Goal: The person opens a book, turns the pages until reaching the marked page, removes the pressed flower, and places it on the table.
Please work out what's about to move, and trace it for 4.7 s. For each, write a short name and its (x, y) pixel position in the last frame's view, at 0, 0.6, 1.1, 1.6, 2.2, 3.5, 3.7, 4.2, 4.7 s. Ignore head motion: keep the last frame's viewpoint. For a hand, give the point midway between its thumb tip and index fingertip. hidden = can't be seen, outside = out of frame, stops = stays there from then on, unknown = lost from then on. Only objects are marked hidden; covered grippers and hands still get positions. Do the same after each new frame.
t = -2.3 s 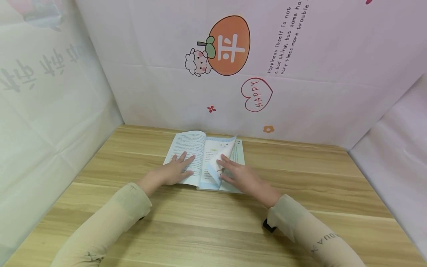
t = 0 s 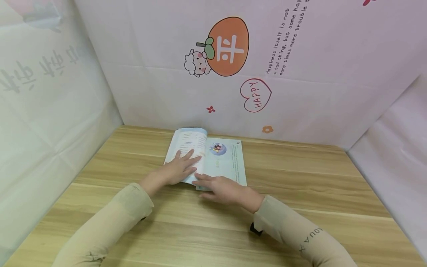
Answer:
right hand: (200, 190) (212, 187) (230, 186) (242, 189) (244, 189) (246, 180) (245, 176) (242, 169) (235, 165)

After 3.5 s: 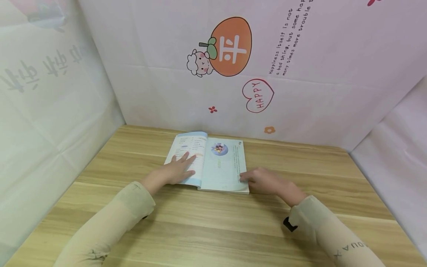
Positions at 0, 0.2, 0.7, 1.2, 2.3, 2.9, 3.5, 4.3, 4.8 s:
right hand: (248, 180) (247, 176) (244, 170) (237, 166) (220, 171) (215, 174) (208, 174) (204, 181) (207, 181)

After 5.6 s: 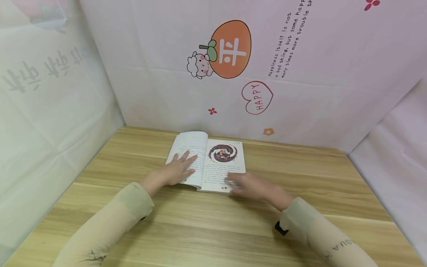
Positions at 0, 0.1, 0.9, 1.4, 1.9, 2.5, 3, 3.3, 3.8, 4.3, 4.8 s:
right hand: (231, 187) (232, 189) (241, 190) (242, 189) (243, 188) (246, 182) (243, 170) (238, 164) (230, 165) (220, 174) (212, 178)

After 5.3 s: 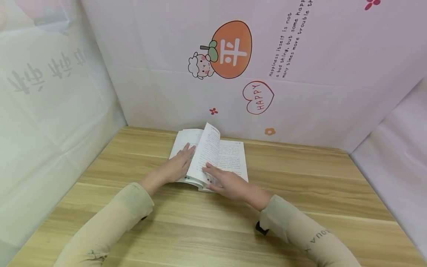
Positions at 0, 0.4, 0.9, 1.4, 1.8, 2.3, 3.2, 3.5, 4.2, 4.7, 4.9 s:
left hand: (197, 153) (197, 151) (203, 158) (201, 159) (205, 160) (204, 160) (202, 162) (203, 164) unknown
right hand: (209, 178) (206, 179) (201, 185) (199, 188) (197, 190) (204, 186) (235, 182) (242, 188) (246, 188) (248, 185) (247, 181)

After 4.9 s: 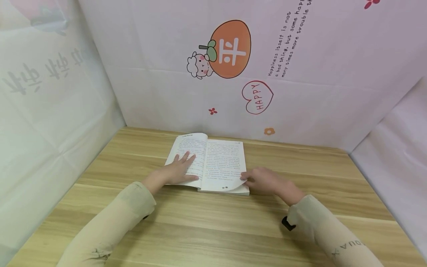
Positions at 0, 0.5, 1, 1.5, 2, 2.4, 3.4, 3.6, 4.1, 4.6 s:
right hand: (247, 181) (241, 165) (229, 161) (221, 171) (216, 172) (214, 176) (207, 183) (210, 184) (224, 187) (239, 190)

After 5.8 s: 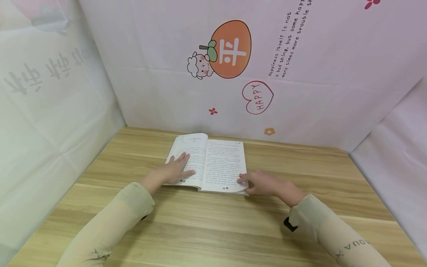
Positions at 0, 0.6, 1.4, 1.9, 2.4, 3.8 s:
right hand: (247, 186) (242, 172) (229, 161) (218, 172) (215, 175) (205, 189)

